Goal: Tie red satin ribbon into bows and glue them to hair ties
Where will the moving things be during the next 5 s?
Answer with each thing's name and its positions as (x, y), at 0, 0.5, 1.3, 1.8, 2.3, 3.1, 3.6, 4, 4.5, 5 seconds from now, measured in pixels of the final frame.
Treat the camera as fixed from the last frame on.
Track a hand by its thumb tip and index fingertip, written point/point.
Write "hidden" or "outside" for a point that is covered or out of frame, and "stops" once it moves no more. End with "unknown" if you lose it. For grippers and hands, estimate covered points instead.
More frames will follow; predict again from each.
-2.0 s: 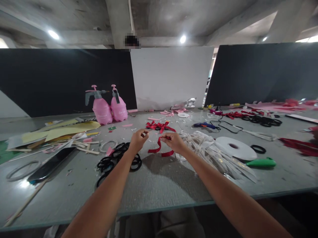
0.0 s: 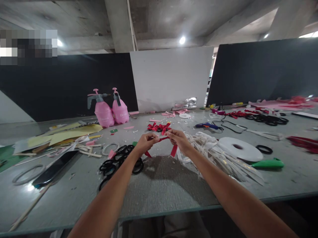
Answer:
left hand: (160, 139)/(157, 142) (163, 142)/(161, 144) (158, 139)/(157, 138) (161, 140)/(162, 139) (161, 137)/(161, 136) (158, 138)/(160, 138) (157, 139)/(158, 139) (159, 137)/(160, 136) (158, 139)/(159, 138) (158, 140)/(158, 140)
right hand: (168, 133)/(165, 136) (163, 139)/(163, 141) (161, 141)/(163, 144) (164, 135)/(164, 137) (165, 135)/(163, 137) (162, 140)/(160, 144) (161, 141)/(157, 142) (163, 137)/(159, 136) (162, 141)/(157, 139) (161, 142)/(157, 142)

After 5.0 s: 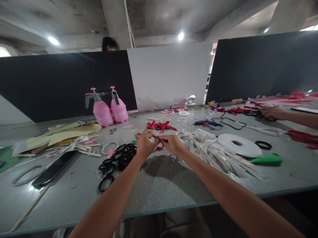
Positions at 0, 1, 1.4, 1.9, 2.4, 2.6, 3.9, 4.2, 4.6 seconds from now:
red satin ribbon: (159, 139) (161, 135) (161, 131) (162, 130) (160, 130) (161, 134) (158, 131) (160, 133) (164, 137)
left hand: (157, 138)/(157, 138) (154, 130)/(155, 134) (152, 131)/(147, 136) (152, 132)/(149, 133) (148, 132)/(148, 132) (154, 138)/(155, 135) (144, 127)/(149, 128) (152, 131)/(154, 131) (157, 133)/(161, 138)
right hand: (160, 140)/(156, 140) (166, 131)/(167, 134) (171, 128)/(174, 133) (173, 126)/(175, 130) (171, 130)/(173, 133) (170, 130)/(171, 134) (171, 129)/(168, 126) (169, 130)/(166, 128) (172, 130)/(169, 125)

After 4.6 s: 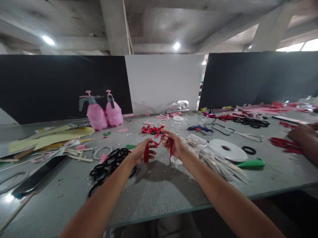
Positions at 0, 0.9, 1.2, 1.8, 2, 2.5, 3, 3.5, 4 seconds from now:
red satin ribbon: (158, 142) (159, 143) (159, 142) (153, 136) (153, 135) (154, 139) (152, 139) (152, 138) (154, 141)
left hand: (151, 138)/(156, 143) (157, 143)/(158, 145) (157, 141)/(160, 144) (144, 134)/(148, 133) (139, 134)/(143, 131) (150, 136)/(150, 135) (143, 136)/(145, 136) (138, 135)/(140, 136) (149, 137)/(150, 137)
right hand: (166, 135)/(163, 130) (168, 140)/(163, 135) (168, 139)/(163, 134) (168, 133)/(166, 127) (166, 133)/(164, 131) (161, 137)/(160, 133) (166, 132)/(165, 132) (163, 136)/(162, 135) (158, 137)/(155, 138)

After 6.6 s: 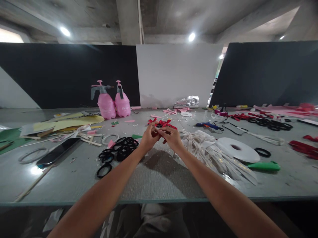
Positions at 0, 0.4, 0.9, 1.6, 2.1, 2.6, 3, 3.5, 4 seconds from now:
red satin ribbon: (158, 132) (161, 133) (162, 134) (160, 140) (161, 132) (163, 127) (159, 130) stops
left hand: (163, 134)/(159, 123) (162, 132)/(157, 124) (163, 136)/(158, 123) (154, 126)/(154, 124) (159, 129)/(158, 134) (149, 123)/(153, 125) (151, 123)/(153, 126) (156, 128)/(155, 125) (156, 128)/(155, 127)
right hand: (160, 131)/(159, 131) (164, 129)/(162, 130) (162, 130)/(160, 132) (162, 133)/(159, 139) (166, 130)/(163, 134) (181, 119)/(176, 123) (162, 128)/(162, 129) stops

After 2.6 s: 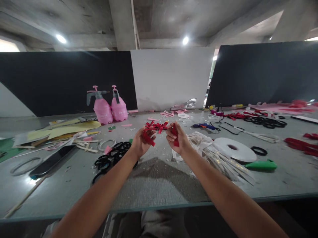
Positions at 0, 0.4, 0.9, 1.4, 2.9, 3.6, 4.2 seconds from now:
red satin ribbon: (159, 131) (155, 134) (156, 134) (155, 135) stops
left hand: (145, 127)/(148, 129) (147, 127)/(148, 130) (152, 132)/(151, 129) (152, 132)/(151, 131) (154, 134)/(154, 134) (147, 131)/(147, 130) (150, 131)/(150, 131)
right hand: (176, 122)/(171, 126) (158, 132)/(158, 133) (158, 131)/(158, 133) (158, 133)/(157, 133) (159, 133)/(159, 133) (160, 130)/(158, 126) (156, 135)/(156, 135)

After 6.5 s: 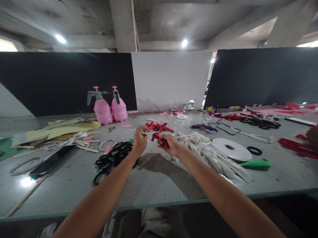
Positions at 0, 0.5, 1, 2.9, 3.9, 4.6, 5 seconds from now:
left hand: (148, 136)/(150, 132) (156, 136)/(156, 135) (154, 134)/(154, 136) (156, 135)/(155, 137) (153, 133)/(151, 134) (152, 133)/(152, 135) (153, 133)/(153, 139)
right hand: (159, 136)/(160, 138) (159, 135)/(159, 136) (160, 134)/(159, 132) (162, 131)/(161, 133) (158, 135)/(156, 134) (156, 138)/(155, 133) (155, 139)/(156, 140)

